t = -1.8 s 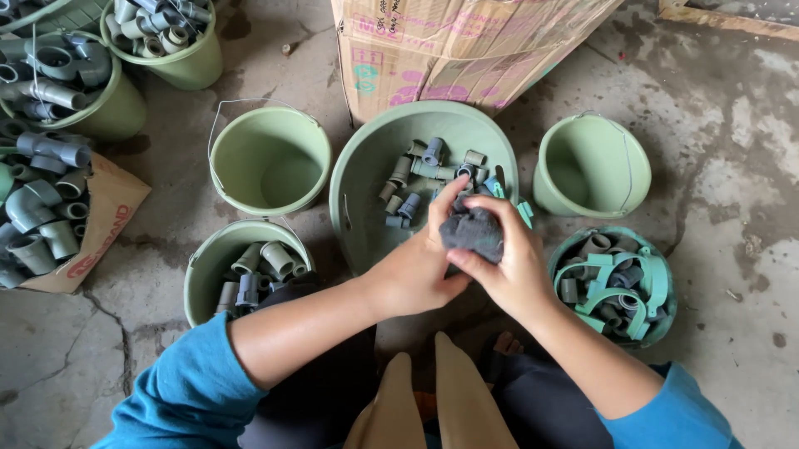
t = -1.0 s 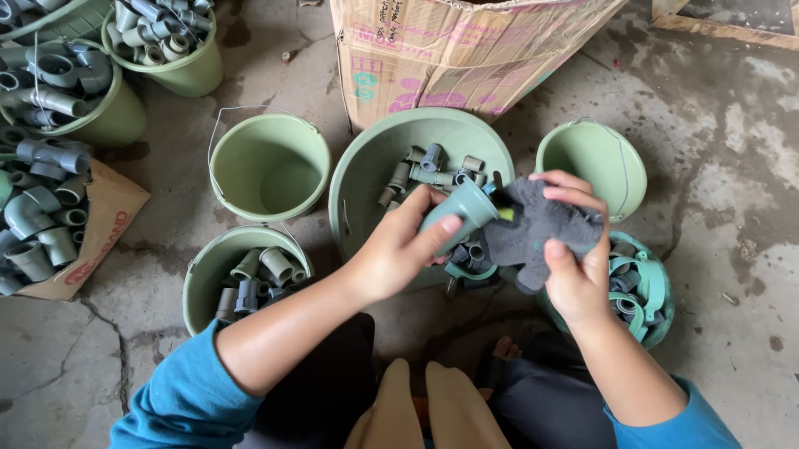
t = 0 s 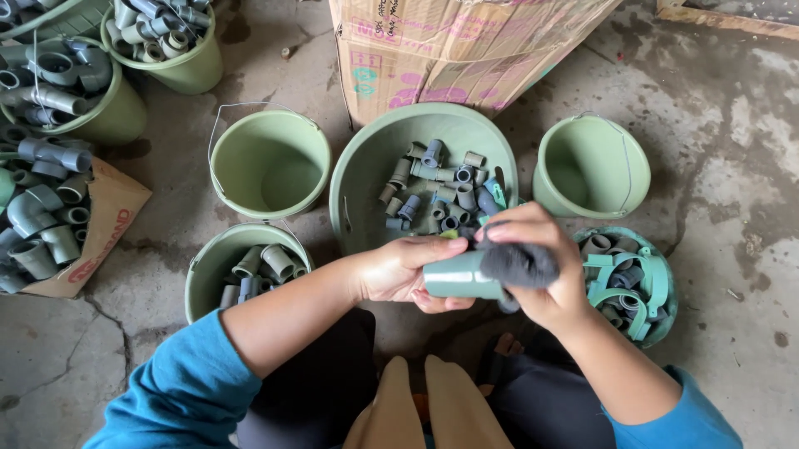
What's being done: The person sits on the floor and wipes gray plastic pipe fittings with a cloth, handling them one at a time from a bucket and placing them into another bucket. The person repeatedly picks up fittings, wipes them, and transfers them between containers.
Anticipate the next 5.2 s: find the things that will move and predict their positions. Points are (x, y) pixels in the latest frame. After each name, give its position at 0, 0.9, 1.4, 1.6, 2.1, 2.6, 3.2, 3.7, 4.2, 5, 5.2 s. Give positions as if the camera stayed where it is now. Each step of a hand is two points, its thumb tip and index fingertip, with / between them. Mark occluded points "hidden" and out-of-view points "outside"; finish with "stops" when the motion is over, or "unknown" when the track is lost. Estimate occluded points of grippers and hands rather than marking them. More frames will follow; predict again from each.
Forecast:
dark gray cloth with lime patch: (518, 264) (530, 240) (513, 278) (523, 252) (552, 307) (514, 236) (488, 218) (394, 253) (276, 253) (291, 233) (402, 206)
large gray-green pipe fitting: (459, 277) (471, 242) (448, 286) (465, 249) (469, 248) (476, 248) (459, 238) (305, 184) (217, 300) hidden hidden
left hand: (458, 244)/(495, 284) (472, 265)/(470, 221) (455, 252)/(467, 312) (467, 272)/(464, 233) (453, 266)/(474, 239) (484, 273)/(477, 220) (460, 260)/(445, 214) (311, 201)/(295, 177) (227, 306)/(217, 307) (262, 286)/(246, 268) (308, 238)/(298, 217)
right hand: (488, 264)/(491, 232) (514, 237)/(530, 214) (491, 283)/(495, 280) (505, 241)/(526, 227) (542, 275)/(505, 249) (520, 221)/(515, 203) (478, 204)/(468, 208) (392, 199)/(381, 196) (269, 210)/(257, 222) (267, 235)/(286, 202) (401, 208)/(408, 179)

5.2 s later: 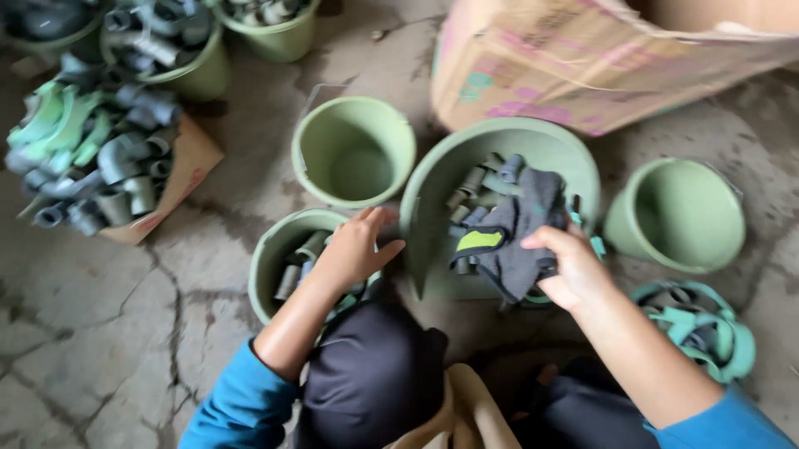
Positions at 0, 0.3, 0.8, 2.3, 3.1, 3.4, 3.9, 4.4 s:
dark gray cloth with lime patch: (514, 237) (662, 277) (637, 293) (613, 294) (604, 287) (617, 282) (618, 280) (629, 301)
small tan-gray pipe fitting: (456, 200) hidden hidden (566, 285) (577, 252) hidden hidden hidden
left hand: (399, 245)/(391, 222) (469, 234)/(468, 218) (457, 198)/(456, 184) (593, 321)/(572, 292) (601, 274)/(614, 232) (585, 302)/(581, 284) (612, 275)/(561, 255) (631, 287)/(634, 266)
right hand: (516, 240)/(524, 210) (672, 281)/(663, 261) (668, 294)/(650, 281) (646, 287)/(649, 264) (636, 281)/(619, 265) (647, 274)/(634, 258) (642, 306)/(646, 249) (632, 295)/(605, 263)

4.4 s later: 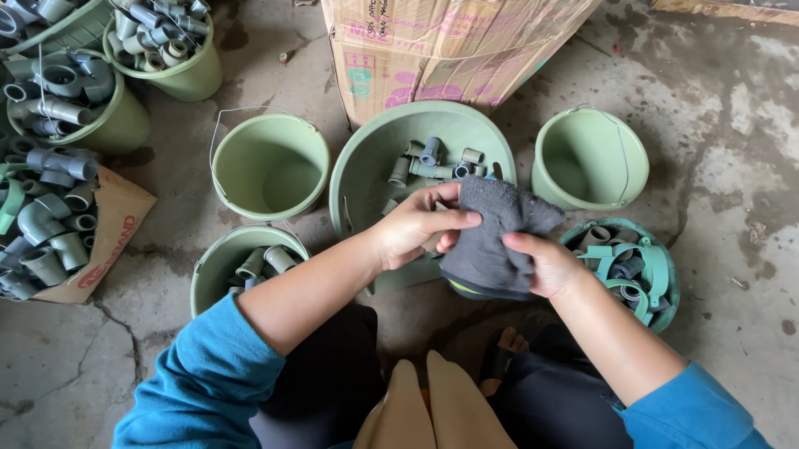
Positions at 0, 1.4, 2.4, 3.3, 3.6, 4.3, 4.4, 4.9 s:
dark gray cloth with lime patch: (494, 237) (505, 256) (523, 321) (504, 254) (503, 235) (497, 230) (483, 249) (503, 242)
small tan-gray pipe fitting: hidden (478, 222) hidden (470, 222) (454, 210) (461, 250) (456, 269) (462, 240)
left hand: (477, 221)/(484, 203) (487, 237)/(479, 218) (478, 313)/(483, 289) (454, 200)/(467, 205) (437, 183)/(456, 193) (451, 227)/(461, 242) (448, 247)/(454, 273) (464, 254)/(463, 212)
right hand: (498, 231)/(483, 210) (476, 274)/(489, 203) (491, 339)/(493, 308) (461, 258)/(479, 214) (506, 227)/(509, 182) (484, 247)/(488, 207) (482, 264)/(473, 234) (482, 243)/(493, 203)

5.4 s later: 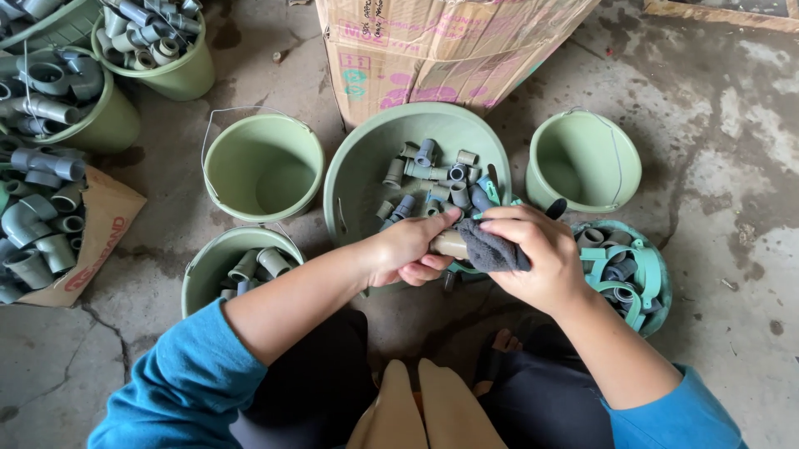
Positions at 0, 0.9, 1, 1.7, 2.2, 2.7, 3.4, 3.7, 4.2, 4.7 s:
dark gray cloth with lime patch: (494, 246) (511, 225) (509, 239) (486, 250) (498, 248) (516, 232) (501, 200) (444, 228) (290, 247) (251, 271)
small tan-gray pipe fitting: (449, 244) (466, 218) (470, 224) (445, 246) (465, 217) (479, 243) (455, 233) (429, 212) (147, 215) (206, 309)
left hand: (454, 209)/(447, 255) (467, 234)/(467, 204) (467, 233)/(473, 210) (454, 214)/(447, 268) (461, 229)/(471, 206) (483, 260)/(482, 223) (459, 252)/(459, 209) (428, 230)/(429, 190) (159, 235)/(146, 216) (217, 314)/(203, 309)
right hand: (470, 240)/(478, 225) (506, 218)/(520, 183) (494, 232)/(503, 190) (479, 234)/(473, 227) (500, 211)/(487, 195) (531, 199)/(519, 202) (490, 171)/(481, 171) (428, 172)/(424, 173) (268, 210)/(275, 218) (229, 244)/(234, 258)

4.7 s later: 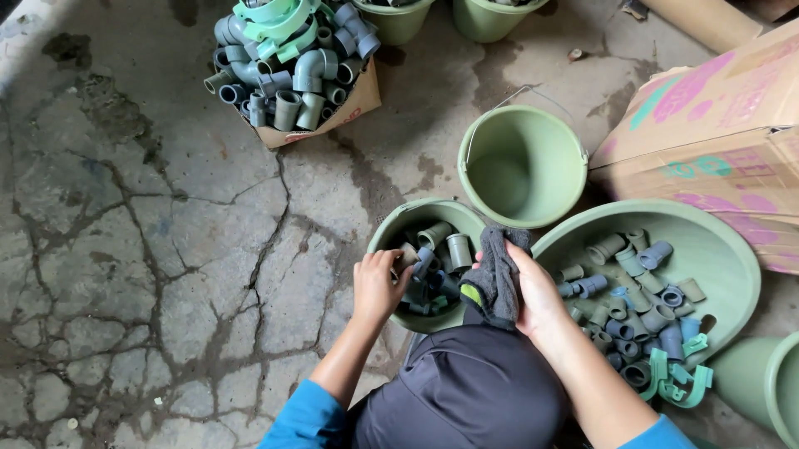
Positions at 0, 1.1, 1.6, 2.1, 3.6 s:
dark gray cloth with lime patch: (496, 277) (744, 387) outside (758, 416) outside
small blue-gray pipe fitting: (569, 289) (569, 289) (569, 289) hidden outside
left hand: (411, 269)/(401, 255) (741, 357)/(708, 329) (759, 329)/(721, 323) (584, 296)/(582, 265) outside
right hand: (499, 240)/(484, 250) outside/(755, 359) outside outside/(762, 392) outside

